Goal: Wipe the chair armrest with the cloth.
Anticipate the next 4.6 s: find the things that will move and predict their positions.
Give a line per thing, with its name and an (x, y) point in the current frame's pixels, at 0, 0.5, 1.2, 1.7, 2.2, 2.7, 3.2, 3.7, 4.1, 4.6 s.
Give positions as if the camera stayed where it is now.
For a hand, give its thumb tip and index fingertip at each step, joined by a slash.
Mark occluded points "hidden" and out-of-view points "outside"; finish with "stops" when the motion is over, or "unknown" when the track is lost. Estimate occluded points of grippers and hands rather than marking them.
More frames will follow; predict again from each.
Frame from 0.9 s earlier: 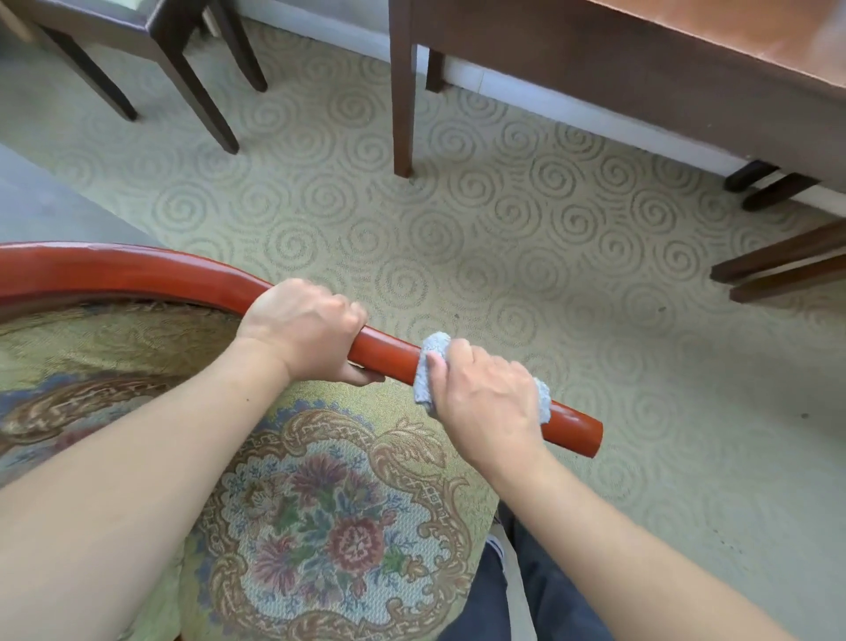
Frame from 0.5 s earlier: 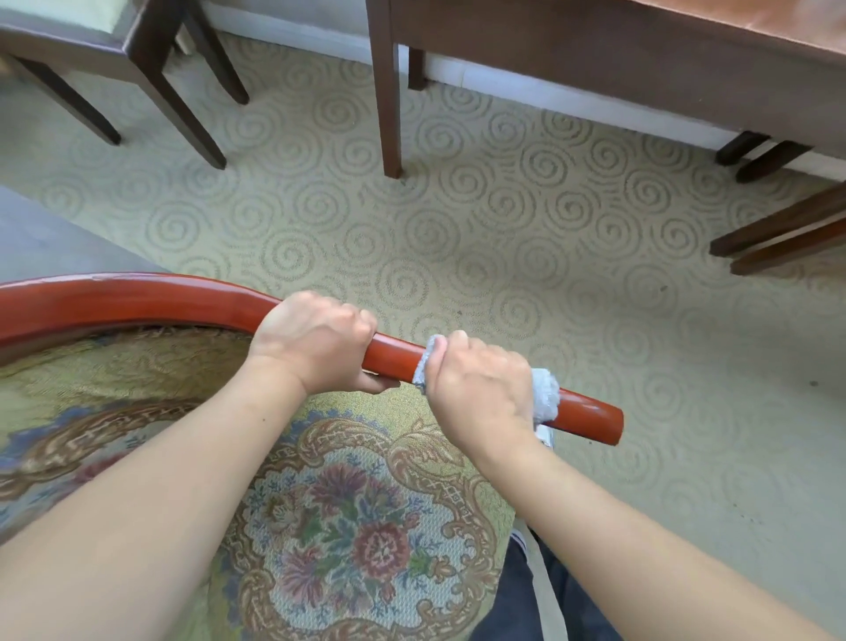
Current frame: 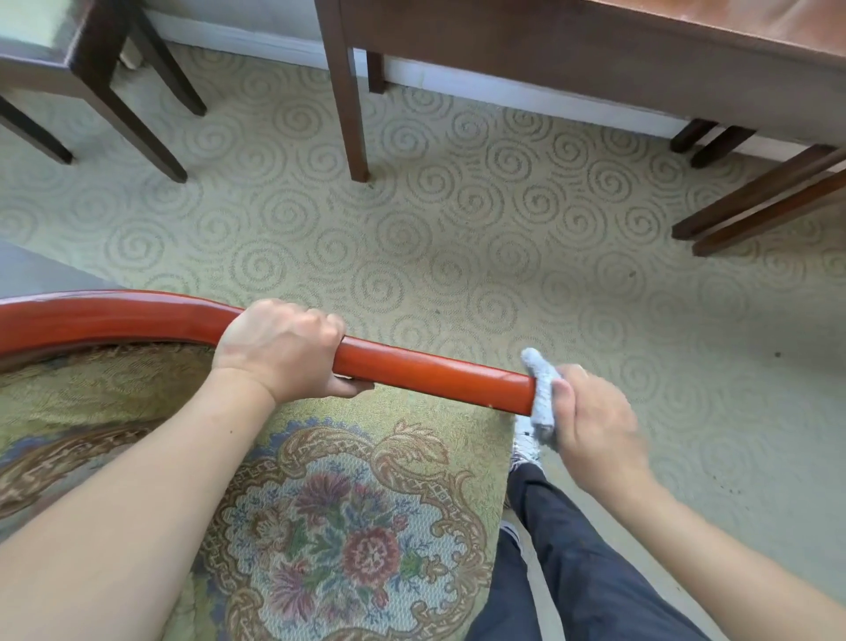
light grey-blue cloth: (542, 397) (423, 369) (447, 372) (537, 393) (462, 379) (399, 363) (405, 363) (513, 393) (408, 368) (525, 394)
left hand: (378, 385)/(328, 344) (360, 356)/(316, 346) (363, 375)/(309, 353) (377, 387)/(326, 345) (375, 385)/(322, 347) (355, 359)/(320, 349) (367, 354)/(324, 345) (384, 393)/(329, 346) (364, 364)/(331, 333) (382, 390)/(330, 337)
right hand: (561, 376)/(556, 397) (373, 339)/(388, 359) (406, 339)/(415, 361) (555, 374)/(546, 388) (454, 367)/(465, 370) (356, 337)/(372, 348) (374, 346)/(382, 357) (529, 385)/(529, 376) (368, 353)/(385, 360) (529, 386)/(538, 395)

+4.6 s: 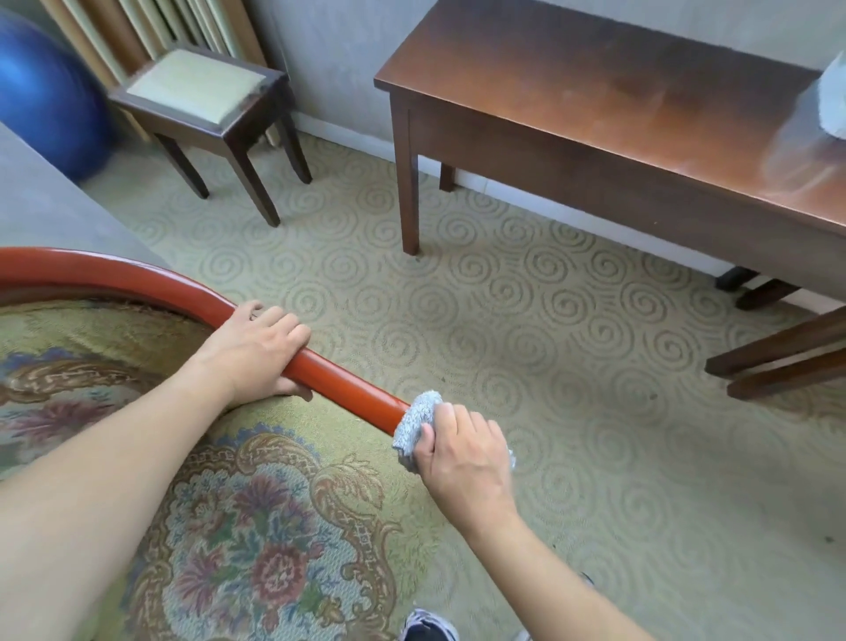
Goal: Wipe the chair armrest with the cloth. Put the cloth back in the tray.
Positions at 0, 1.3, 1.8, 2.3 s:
light grey-blue cloth: (430, 431) outside outside outside
left hand: (317, 394)/(298, 344) outside outside outside
right hand: (432, 422)/(444, 437) outside outside outside

